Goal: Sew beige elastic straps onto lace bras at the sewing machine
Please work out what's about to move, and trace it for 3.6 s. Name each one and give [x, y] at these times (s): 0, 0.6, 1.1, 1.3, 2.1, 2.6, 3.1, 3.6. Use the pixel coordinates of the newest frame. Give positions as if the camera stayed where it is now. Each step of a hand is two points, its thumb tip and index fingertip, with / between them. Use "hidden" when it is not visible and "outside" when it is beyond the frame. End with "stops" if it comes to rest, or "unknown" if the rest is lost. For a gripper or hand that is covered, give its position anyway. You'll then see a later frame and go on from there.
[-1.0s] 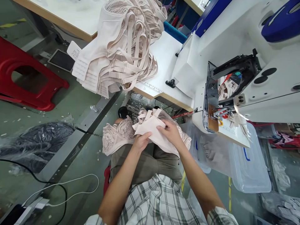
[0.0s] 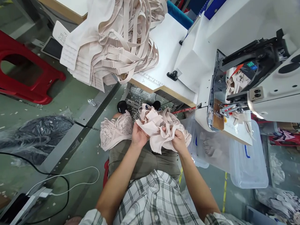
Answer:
bunch of beige lace bras with straps: [160, 129] [160, 129] [166, 129] [175, 131] [175, 131] [175, 131] [175, 131] hidden
beige lace bra: [116, 130] [116, 130] [116, 130] [120, 128] [199, 186] [214, 169] [195, 154] [198, 157]
beige elastic strap: hidden hidden hidden hidden hidden hidden [291, 117] [247, 146]
left hand: [135, 118]/[144, 116] [134, 118]/[144, 115] [132, 123]/[129, 121] [109, 127]/[106, 133] [232, 161]/[214, 159] [277, 189]/[246, 186] [233, 149]/[226, 142] [250, 151]/[246, 157]
right hand: [165, 133]/[162, 133] [163, 134]/[158, 136] [158, 130]/[157, 123] [149, 133]/[147, 129] unknown

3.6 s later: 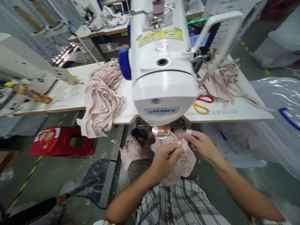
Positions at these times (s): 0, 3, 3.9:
beige lace bra: [178, 162] [170, 144] [172, 142]
left hand: [178, 148]/[184, 152] [163, 133]/[166, 131] [154, 135]/[157, 133]
right hand: [182, 133]/[180, 137] [167, 115]/[169, 117] [163, 114]/[163, 113]

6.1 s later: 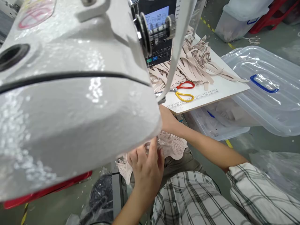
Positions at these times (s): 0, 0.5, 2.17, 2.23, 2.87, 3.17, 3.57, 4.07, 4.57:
beige lace bra: [164, 147] [160, 145] [155, 169] [157, 169] [165, 163] [164, 155] [160, 158] [163, 160] [159, 172]
beige elastic strap: hidden hidden [174, 188] [176, 190] [197, 143] [202, 129] [159, 163] [161, 169] [157, 164]
left hand: [157, 148]/[155, 136] [135, 143]/[136, 136] [140, 162]/[142, 175] [148, 163]/[149, 176] [150, 172]/[151, 176] [132, 157]/[134, 154] [151, 167]/[154, 159] [158, 169]/[158, 175] [150, 170]/[155, 168]
right hand: [147, 117]/[144, 116] [147, 118]/[144, 117] [172, 202]/[169, 208] [176, 202]/[172, 207] unknown

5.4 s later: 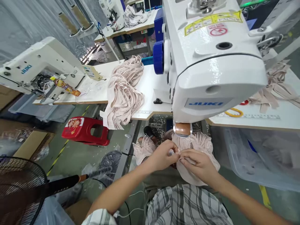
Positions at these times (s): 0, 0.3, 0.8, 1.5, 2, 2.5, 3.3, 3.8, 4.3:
beige lace bra: [195, 156] [192, 150] [196, 149] [192, 157] [191, 154] [193, 155] [189, 145] [196, 143] [200, 144]
beige elastic strap: [178, 154] [180, 152] [181, 155] [188, 149] [188, 150] [189, 142] [186, 129] hidden hidden
left hand: [179, 154]/[178, 156] [179, 149]/[181, 152] [179, 149]/[180, 153] [182, 152]/[185, 153] [184, 149]/[186, 150] [185, 141]/[185, 146] [175, 133]/[183, 131] [180, 133]/[184, 128] [177, 132]/[183, 126]
right hand: [181, 157]/[177, 159] [183, 156]/[179, 157] [184, 157]/[181, 159] [192, 146]/[190, 151] [190, 153]/[188, 158] [191, 141]/[189, 144] [193, 131]/[185, 129] [194, 128]/[187, 121] [190, 122]/[183, 115]

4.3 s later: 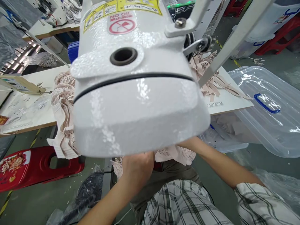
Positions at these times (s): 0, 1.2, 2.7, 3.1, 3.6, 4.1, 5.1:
beige lace bra: [171, 154] [174, 153] [161, 162] [164, 166] [167, 168] [165, 169] [163, 166]
beige elastic strap: hidden hidden [142, 161] [142, 157] [147, 159] [145, 164] [149, 160]
scissors with red and yellow handles: [192, 105] [192, 105] [192, 105] [192, 105] [192, 105] [194, 117] [169, 175]
left hand: [147, 147]/[152, 138] [148, 146]/[150, 138] [139, 160]/[144, 161] [140, 163]/[146, 162] [146, 159]/[146, 167] [145, 160]/[150, 163] [147, 161]/[150, 168]
right hand: [158, 132]/[149, 126] [159, 132]/[150, 126] [145, 171]/[145, 173] [144, 161]/[141, 153] [166, 138]/[160, 138] [195, 117]/[195, 114] [173, 170]/[169, 164]

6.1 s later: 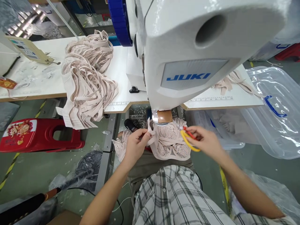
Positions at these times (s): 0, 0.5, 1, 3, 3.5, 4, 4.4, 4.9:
beige lace bra: [169, 142] [171, 143] [178, 141] hidden [173, 130] [172, 126] [176, 125] [181, 124]
beige elastic strap: [150, 130] [151, 137] [201, 117] hidden hidden hidden hidden [164, 112]
scissors with red and yellow handles: [188, 137] [202, 77] stops
left hand: [149, 132]/[151, 136] [146, 138]/[148, 134] [163, 141]/[160, 148] [158, 124]/[159, 117] [157, 123]/[158, 117] [156, 120]/[156, 119] [161, 121]/[162, 119] [164, 122]/[164, 121]
right hand: [185, 136]/[183, 132] [172, 133]/[172, 128] [211, 103]/[205, 108] unknown

